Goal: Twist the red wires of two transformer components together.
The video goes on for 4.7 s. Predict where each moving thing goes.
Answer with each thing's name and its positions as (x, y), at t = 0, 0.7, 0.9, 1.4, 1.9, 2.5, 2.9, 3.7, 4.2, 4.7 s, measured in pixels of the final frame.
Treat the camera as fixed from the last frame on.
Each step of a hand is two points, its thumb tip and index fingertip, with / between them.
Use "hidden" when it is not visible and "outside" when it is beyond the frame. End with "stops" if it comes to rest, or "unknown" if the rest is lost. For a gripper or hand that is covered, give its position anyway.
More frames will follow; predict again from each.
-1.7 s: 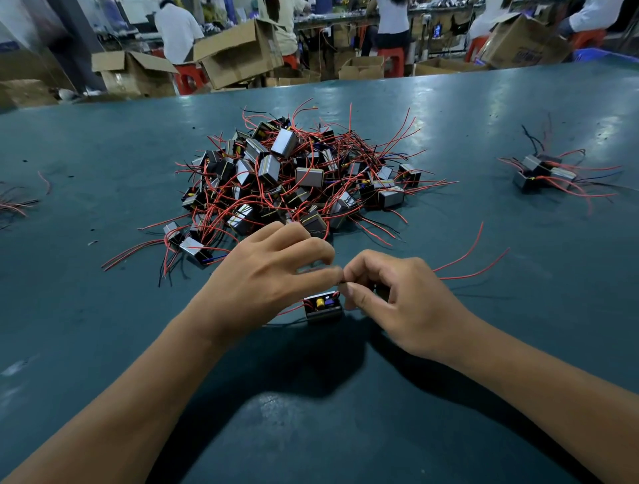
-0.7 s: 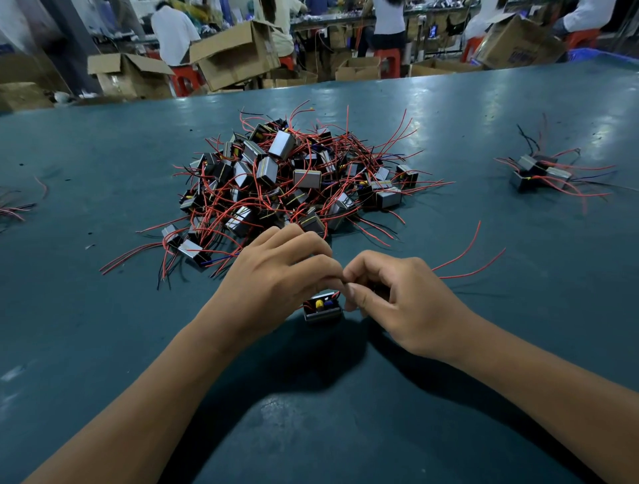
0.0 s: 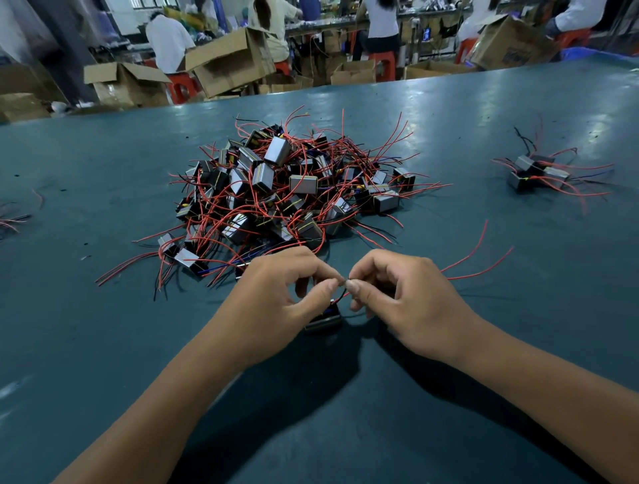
transformer component with red wires: hidden hidden hidden hidden hidden hidden (379, 302) (388, 302) stops
left hand: (336, 280)/(341, 285) (335, 279)/(338, 273) (332, 277)/(334, 276) (320, 273)/(329, 280) (318, 277)/(327, 289) (334, 285)/(330, 293) (337, 284)/(330, 302) (349, 298)/(339, 298) (334, 281)/(325, 293) (349, 302)/(351, 294)
right hand: (346, 280)/(352, 288) (346, 293)/(346, 298) (344, 293)/(346, 297) (342, 298)/(344, 302) (341, 300)/(343, 304) (340, 298)/(342, 298) (339, 298)/(341, 298) (346, 283)/(350, 287) (372, 252)/(367, 264) (364, 270)/(353, 254)

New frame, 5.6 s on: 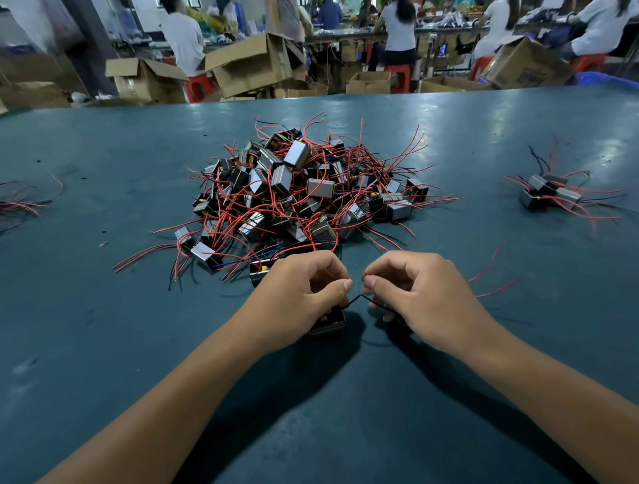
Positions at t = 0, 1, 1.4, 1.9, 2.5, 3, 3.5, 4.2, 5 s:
left hand: (347, 282)/(345, 291) (353, 287)/(350, 290) (355, 290)/(344, 285) (360, 277)/(352, 281) (347, 277)/(343, 300) (352, 282)/(350, 277) (353, 283)/(343, 288) (344, 282)/(356, 272) (345, 272)/(346, 276)
right hand: (368, 278)/(366, 286) (359, 280)/(361, 286) (357, 281)/(361, 288) (358, 284)/(362, 293) (354, 288)/(358, 295) (356, 291)/(359, 296) (351, 297)/(355, 301) (362, 279)/(366, 287) (354, 292)/(358, 298)

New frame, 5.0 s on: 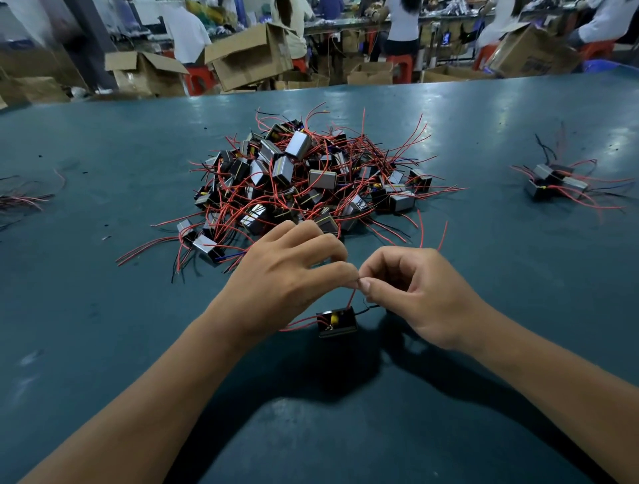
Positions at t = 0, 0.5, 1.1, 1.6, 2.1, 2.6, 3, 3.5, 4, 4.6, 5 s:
transformer component with red wires: (336, 322) (340, 314) (343, 304) (346, 303) (347, 303) (348, 307) (345, 306) (334, 307) (329, 304) (327, 305) (333, 299)
left hand: (347, 263)/(348, 266) (359, 260)/(346, 273) (350, 251)/(347, 269) (359, 260)/(359, 270) (358, 263)/(354, 275) (358, 261)/(352, 276) (360, 270)/(359, 278) (354, 277)/(350, 280) (350, 274)/(340, 279) (340, 264)/(332, 274) (339, 299)/(312, 295)
right hand: (357, 282)/(361, 288) (359, 276)/(363, 284) (366, 267)/(370, 275) (363, 269)/(367, 277) (362, 272)/(366, 278) (361, 275)/(365, 281) (364, 268)/(368, 276) (368, 266)/(374, 275) (371, 281)/(377, 273) (383, 277)/(382, 256) (396, 283)/(405, 269)

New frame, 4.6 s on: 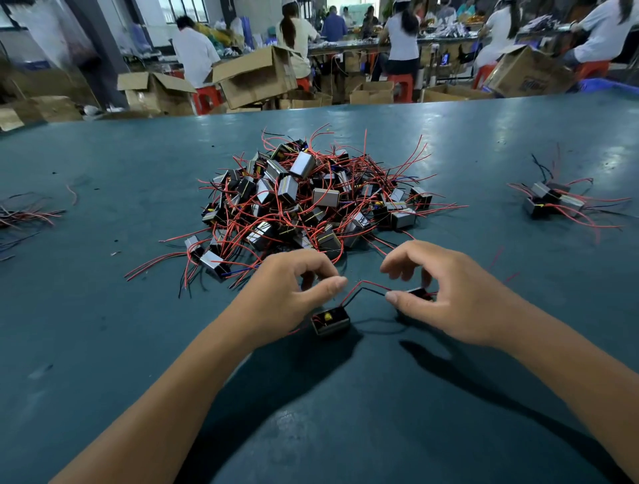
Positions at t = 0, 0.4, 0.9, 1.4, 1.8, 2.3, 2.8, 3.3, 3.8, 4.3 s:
transformer component with red wires: (330, 321) (336, 315) (372, 322) (380, 307) (374, 299) (360, 298) (360, 295) (369, 273) (419, 248) hidden
transformer component with red wires: (417, 297) (411, 299) (398, 305) (397, 298) (389, 295) (391, 303) (384, 296) (386, 274) (435, 248) hidden
left hand: (343, 281)/(336, 291) (343, 315)/(316, 311) (374, 329)/(361, 321) (377, 318)/(374, 314) (372, 309)/(365, 304) (369, 301)/(345, 307) (367, 308)/(357, 302) (368, 289)/(366, 267) (362, 288)/(379, 268) (340, 279)/(361, 269)
right hand: (385, 294)/(384, 273) (398, 300)/(407, 285) (378, 302)/(397, 293) (394, 281)/(398, 285) (389, 278)/(390, 286) (392, 315)/(387, 293) (387, 296)/(388, 280) (386, 280)/(383, 265) (413, 265)/(422, 250) (485, 166)/(509, 139)

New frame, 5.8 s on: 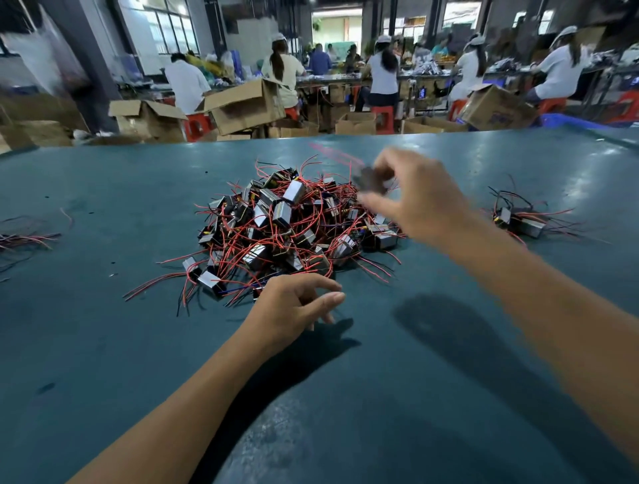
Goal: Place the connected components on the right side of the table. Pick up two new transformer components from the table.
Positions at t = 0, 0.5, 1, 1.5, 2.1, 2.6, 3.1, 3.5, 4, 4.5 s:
transformer component with red wires: (368, 181) (365, 332) (356, 334) (370, 291) (357, 314) (376, 288) (377, 292) (387, 283) (386, 326) (378, 339)
transformer component with red wires: (192, 267) (192, 267) (195, 269) (197, 270) (270, 254) (291, 249) (301, 310) (277, 291) (307, 274) (319, 282)
transformer component with red wires: (267, 296) (267, 296) (267, 296) (267, 296) (266, 305) (276, 310) hidden hidden hidden hidden
left hand: (337, 297)/(341, 288) (358, 329)/(353, 319) (178, 255)/(180, 243) (213, 270)/(207, 259) (265, 237)/(268, 231) (275, 238)/(306, 233) (307, 278)/(304, 323) (279, 265)/(269, 300) (307, 278)/(304, 286) (319, 281)/(322, 291)
right hand: (361, 198)/(376, 182) (357, 344)/(359, 324) (357, 341)/(349, 316) (371, 303)/(373, 277) (359, 326)/(353, 301) (379, 301)/(375, 276) (377, 308)/(374, 280) (384, 299)/(386, 275) (382, 337)/(380, 318) (374, 349)/(369, 328)

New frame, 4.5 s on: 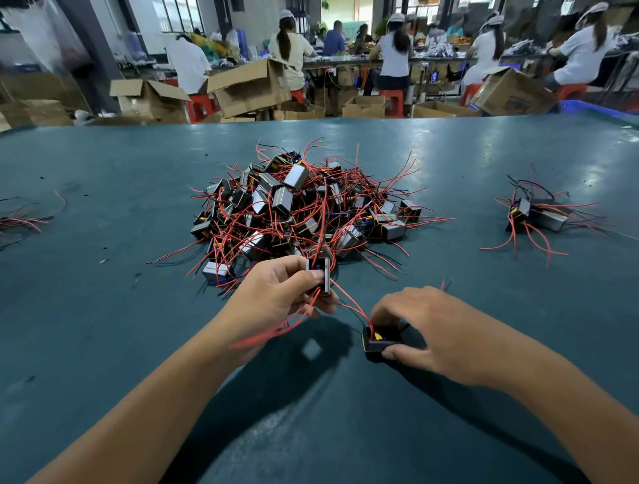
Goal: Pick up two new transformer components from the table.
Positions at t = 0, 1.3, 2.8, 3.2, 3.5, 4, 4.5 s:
transformer component with red wires: (381, 339) (403, 324) (423, 296) (399, 307) (404, 319) (408, 312) (405, 309)
transformer component with red wires: (319, 274) (304, 274) (320, 312) (308, 311) (305, 322) (320, 288) (322, 302)
left hand: (319, 273)/(322, 284) (304, 266)/(305, 279) (324, 314)/(328, 305) (314, 283)/(319, 270) (303, 258)/(312, 264) (327, 284)/(290, 288) (323, 304)/(322, 296)
right hand: (377, 349)/(372, 326) (412, 295)/(429, 313) (414, 310)/(415, 291) (411, 325)/(371, 308) (423, 295)/(405, 302) (395, 309)/(395, 299) (400, 311)/(391, 304)

